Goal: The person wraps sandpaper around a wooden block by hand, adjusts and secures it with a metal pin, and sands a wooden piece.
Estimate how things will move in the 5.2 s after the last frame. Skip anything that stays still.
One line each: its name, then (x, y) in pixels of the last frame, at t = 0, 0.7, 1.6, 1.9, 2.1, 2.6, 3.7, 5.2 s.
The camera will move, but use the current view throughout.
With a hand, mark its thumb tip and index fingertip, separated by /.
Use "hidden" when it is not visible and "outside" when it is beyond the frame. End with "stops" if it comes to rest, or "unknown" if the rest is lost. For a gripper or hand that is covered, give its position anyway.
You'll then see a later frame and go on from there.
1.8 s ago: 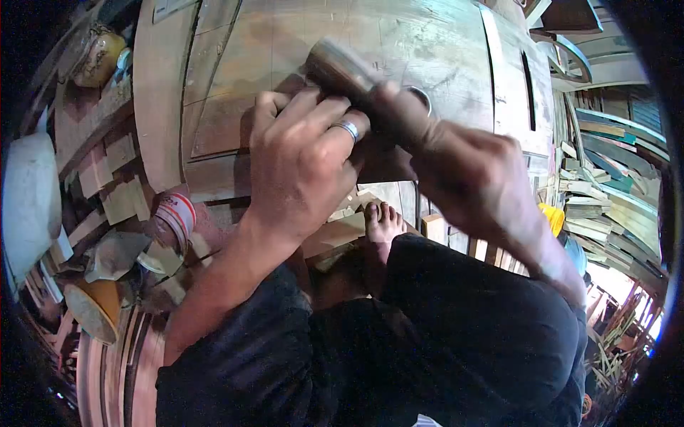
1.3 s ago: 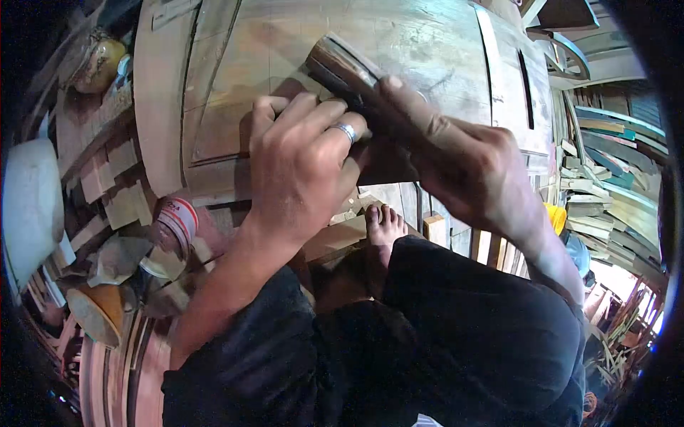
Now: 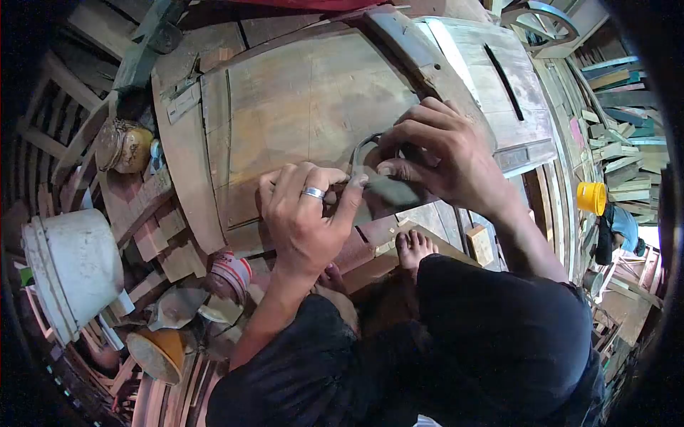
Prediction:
long wooden block wrapped with sandpaper: (427, 73) (427, 73) (427, 73) (369, 110) (373, 113) (374, 131) (381, 143) (391, 145)
curved metal rod: (363, 145) (364, 139) (443, 100) (410, 138) (438, 117) (448, 67) (435, 121) (468, 76)
left hand: (359, 179)/(341, 184) (354, 175)/(334, 184) (356, 181)/(342, 178) (387, 199)/(351, 148) (363, 195)/(351, 153) (349, 202)/(341, 148) (358, 210)/(375, 158) (353, 206)/(373, 163)
right hand: (390, 169)/(389, 145) (428, 131)/(413, 99) (471, 76)/(464, 83) (436, 109)/(425, 125) (464, 78)/(436, 79) (454, 69)/(443, 75) (431, 89)/(427, 74) (474, 83)/(475, 74)

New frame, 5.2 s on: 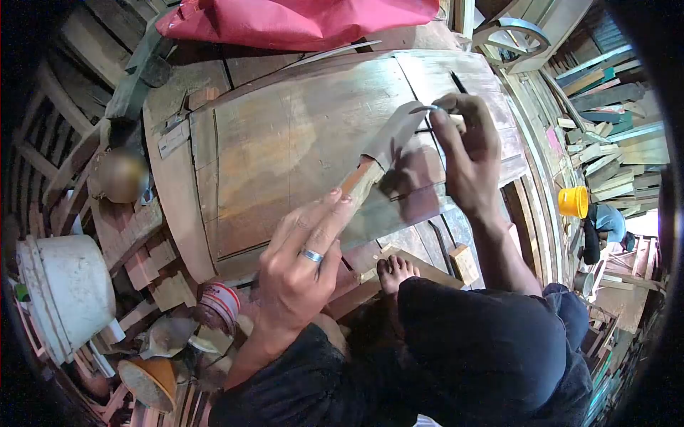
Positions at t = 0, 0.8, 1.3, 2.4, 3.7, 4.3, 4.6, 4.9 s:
long wooden block wrapped with sandpaper: (361, 179) (352, 173) (349, 177) (358, 180) (350, 163) (306, 165) (299, 158) (308, 156)
curved metal rod: (430, 109) (377, 136) (381, 141) (422, 98) hidden (303, 142) (299, 148) (297, 150)
left hand: (330, 236)/(345, 197) (329, 233)/(328, 205) (325, 234)/(322, 207) (332, 235)/(335, 210) (342, 240)/(329, 192) (310, 261)/(311, 216) (306, 238)/(297, 195) (307, 202)/(264, 144)
right hand: (435, 115)/(437, 106) (392, 151)/(389, 130) (401, 154)/(382, 120) (415, 148)/(401, 111) (399, 121)/(380, 114) (328, 158)/(302, 148) (322, 158)/(300, 145) (318, 160)/(291, 142)

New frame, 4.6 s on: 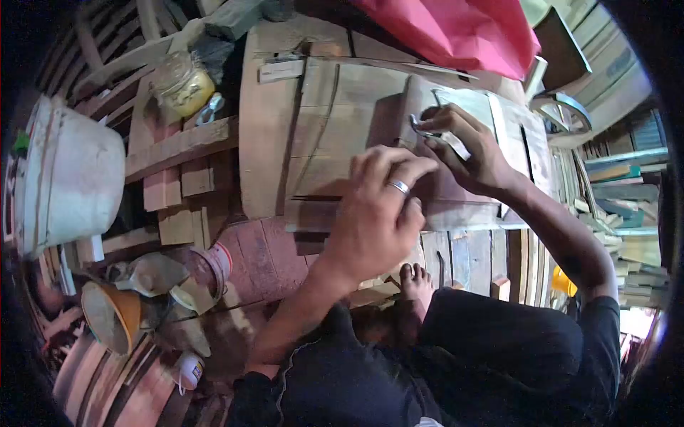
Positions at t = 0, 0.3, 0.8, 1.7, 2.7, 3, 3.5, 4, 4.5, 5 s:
long wooden block wrapped with sandpaper: (406, 139) (410, 139) (408, 141) (407, 146) (410, 141) (404, 149) (413, 151) (410, 148) (414, 152) (414, 145)
curved metal rod: (423, 128) (425, 129) (442, 95) (430, 113) (428, 115) (438, 121) (426, 123) (430, 121) (442, 115) (425, 123)
left hand: (411, 202)/(428, 160) (415, 174)/(399, 110) (415, 176)/(391, 114) (412, 175)/(391, 121) (410, 178)/(394, 121) (407, 178)/(390, 121) (412, 180)/(397, 122) (410, 182)/(395, 125) (413, 180)/(399, 129) (404, 183)/(400, 119)
right hand: (437, 145)/(427, 126) (436, 144)/(425, 120) (446, 135)/(429, 120) (434, 129)/(423, 105) (431, 156)/(411, 131) (447, 139)/(432, 112) (436, 134)/(422, 94) (434, 161)/(411, 142) (445, 131)/(433, 108) (432, 137)/(424, 113)

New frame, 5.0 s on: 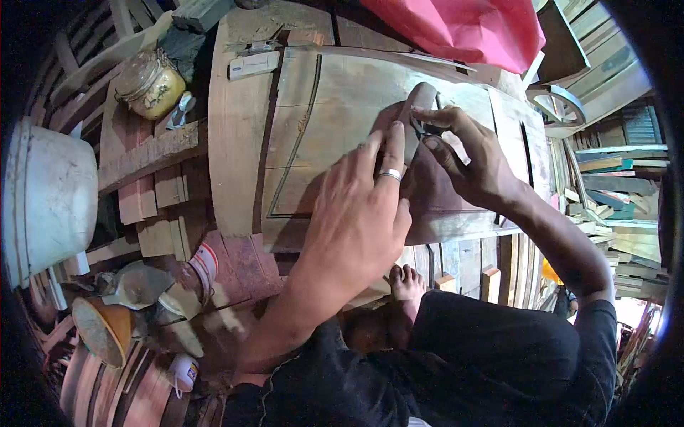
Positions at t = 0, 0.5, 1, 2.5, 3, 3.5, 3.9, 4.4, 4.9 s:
curved metal rod: (421, 126) (453, 113) (439, 116) (448, 120) (444, 121) (435, 129) (445, 116) (435, 133) (453, 114)
left hand: (397, 198)/(392, 123) (392, 194)/(382, 130) (390, 194)/(377, 136) (395, 196)/(383, 141) stops
right hand: (429, 143)/(420, 114) (450, 134)/(439, 104) (439, 144)/(426, 108) (443, 150)/(427, 127) (442, 162)/(424, 131) (431, 186)/(418, 164) (442, 150)/(432, 135) (437, 174)/(419, 146) (451, 129)/(438, 100)

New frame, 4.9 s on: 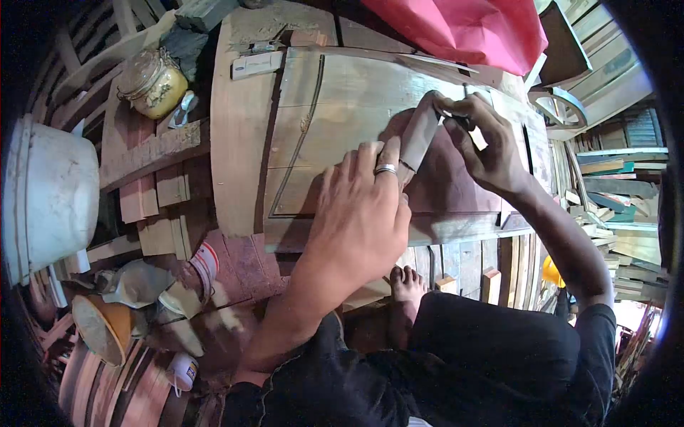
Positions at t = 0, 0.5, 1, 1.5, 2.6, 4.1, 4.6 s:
curved metal rod: (455, 115) (437, 132) (438, 138) (446, 116) (432, 148) (444, 130) (449, 127)
left hand: (395, 195)/(385, 143) (397, 197)/(388, 146) (396, 197)/(385, 146) (400, 201)/(388, 146) (397, 200)/(388, 149) (396, 200)/(389, 152) (399, 204)/(386, 165)
right hand: (452, 131)/(440, 102) (449, 158)/(434, 135) (440, 165)/(434, 153) (457, 144)/(446, 127) (436, 201)/(413, 180) (446, 163)/(430, 144) (454, 161)/(440, 137)

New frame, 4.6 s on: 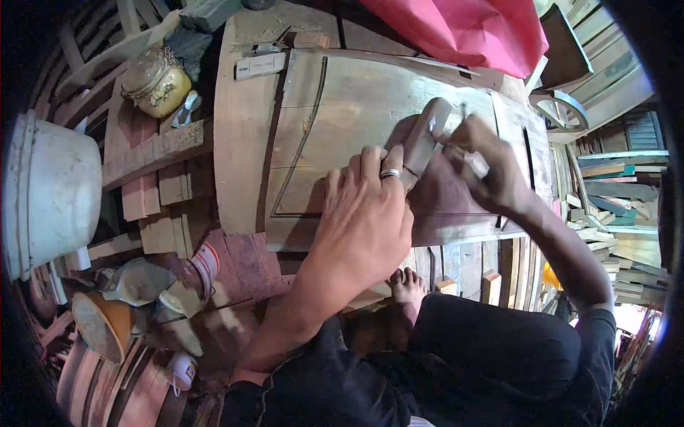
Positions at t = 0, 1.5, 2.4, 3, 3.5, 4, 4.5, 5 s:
curved metal rod: (449, 128) (439, 145) (436, 151) (436, 153) (452, 127) (448, 123) (437, 152) (449, 129)
left hand: (400, 204)/(387, 166) (397, 202)/(387, 154) (403, 206)/(393, 162) (403, 206)/(391, 152) stops
right hand: (454, 163)/(441, 138) (443, 179)/(430, 163) (441, 188)/(422, 177) (432, 194)/(416, 183) (450, 158)/(438, 135) (450, 152)/(445, 137) (443, 180)/(431, 172) (453, 157)/(440, 140)

